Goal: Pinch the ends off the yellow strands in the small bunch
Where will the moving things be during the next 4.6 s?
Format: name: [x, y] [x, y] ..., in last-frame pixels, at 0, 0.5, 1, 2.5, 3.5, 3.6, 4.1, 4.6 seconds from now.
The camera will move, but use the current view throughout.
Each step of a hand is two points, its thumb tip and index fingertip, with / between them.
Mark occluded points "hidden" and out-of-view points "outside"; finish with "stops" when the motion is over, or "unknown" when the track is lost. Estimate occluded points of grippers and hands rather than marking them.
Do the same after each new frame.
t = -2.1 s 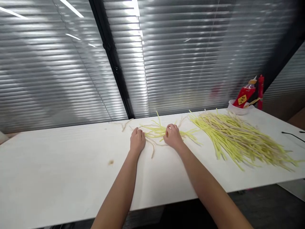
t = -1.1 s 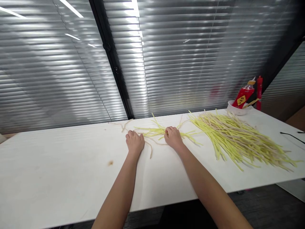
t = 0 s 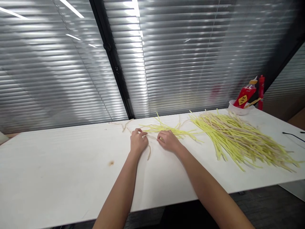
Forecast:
beige strand: [153, 137] [154, 127] [154, 119] [161, 135] stops
left hand: [145, 136]/[147, 133] [143, 132]/[145, 129] [142, 130]/[143, 125] [161, 140]/[162, 134] [162, 142]/[162, 141] [162, 141]/[163, 141] [162, 138]/[163, 143] [161, 138]/[163, 140]
right hand: [159, 139]/[158, 140] [165, 126]/[165, 127] [166, 126]/[166, 123] [161, 129]/[161, 129] [161, 129]/[159, 129] [161, 129]/[159, 130] [160, 129]/[161, 133] [162, 127]/[163, 131]

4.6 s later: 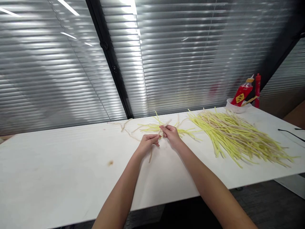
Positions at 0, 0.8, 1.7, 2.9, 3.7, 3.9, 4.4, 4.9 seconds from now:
beige strand: [161, 133] [162, 132] [164, 131] [154, 128] [155, 132] [156, 133] stops
left hand: [160, 137]/[162, 139] [161, 138]/[163, 138] [161, 140]/[164, 141] [155, 132]/[156, 132] [156, 133]/[159, 133] [157, 135]/[159, 134] [158, 136]/[159, 137] [158, 136]/[160, 137]
right hand: [161, 126]/[162, 130] [165, 123]/[162, 125] [169, 121]/[166, 124] [159, 132]/[159, 132] [156, 135]/[156, 134] [157, 136]/[160, 130] [158, 137]/[158, 132] [156, 131]/[157, 137]

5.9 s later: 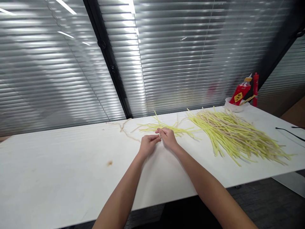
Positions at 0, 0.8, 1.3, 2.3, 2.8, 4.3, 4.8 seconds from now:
beige strand: [159, 136] [161, 146] stops
beige strand: [133, 138] [144, 144] [147, 133] [161, 128] [162, 125] [158, 138] [158, 136]
left hand: [161, 138]/[162, 139] [138, 142]/[142, 136] [141, 135]/[144, 134] [151, 134]/[152, 134] [149, 134]/[151, 133] [158, 137]/[159, 133] [159, 139]/[159, 132]
right hand: [158, 129]/[156, 135] [156, 134]/[161, 143] [159, 136]/[156, 136] [173, 118]/[171, 119] [181, 117]/[177, 116] [158, 134]/[156, 128] [157, 134]/[156, 129]

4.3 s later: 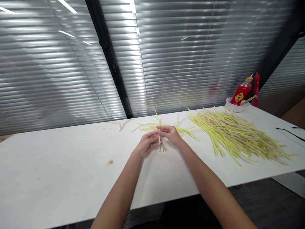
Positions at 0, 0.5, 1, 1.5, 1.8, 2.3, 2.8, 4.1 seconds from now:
beige strand: [159, 137] [159, 135] [157, 124] [159, 126] [160, 127] [161, 130] [161, 132] [164, 132]
left hand: [159, 136]/[160, 132] [160, 139]/[160, 131] [160, 137]/[157, 129] [161, 139]/[159, 130] [161, 136]/[160, 131] [162, 136]/[160, 134] [162, 137]/[161, 136] [162, 139]/[162, 138]
right hand: [159, 134]/[157, 127] [158, 133]/[157, 128] [156, 133]/[160, 119] [158, 129]/[158, 130] [159, 129]/[159, 131] [161, 126]/[160, 129] [162, 126]/[162, 130] [168, 121]/[165, 123]

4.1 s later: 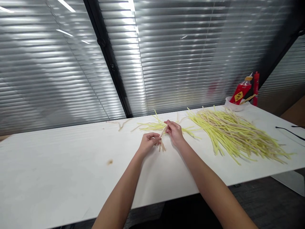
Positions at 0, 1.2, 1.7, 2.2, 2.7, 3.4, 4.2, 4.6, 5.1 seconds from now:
beige strand: [163, 132] [156, 132] [154, 132] [154, 132] [155, 133] [155, 135] [154, 137] [154, 136] [155, 133]
left hand: [162, 138]/[161, 138] [156, 132]/[155, 131] [153, 129]/[153, 128] [154, 130]/[154, 130] [154, 130]/[154, 129] [153, 130]/[157, 131] [152, 130]/[153, 131] stops
right hand: [168, 121]/[165, 122] [165, 123]/[165, 126] [156, 133]/[155, 134] [155, 135]/[155, 138] [155, 133]/[155, 138] [156, 136]/[156, 141] [155, 138]/[156, 142] [154, 136]/[156, 142] [157, 133]/[158, 138]

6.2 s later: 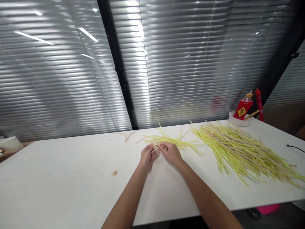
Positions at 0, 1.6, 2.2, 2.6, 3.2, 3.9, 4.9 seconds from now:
left hand: [155, 144]/[155, 145] [105, 139]/[104, 136] [156, 149]/[158, 144] [156, 147]/[156, 143] [138, 137]/[140, 137] [132, 139]/[134, 138] [134, 139]/[136, 138]
right hand: [159, 147]/[159, 146] [174, 138]/[171, 136] [171, 144]/[170, 140] [169, 143]/[167, 144] [169, 143]/[168, 143] [172, 136]/[172, 132] [174, 135]/[174, 133]

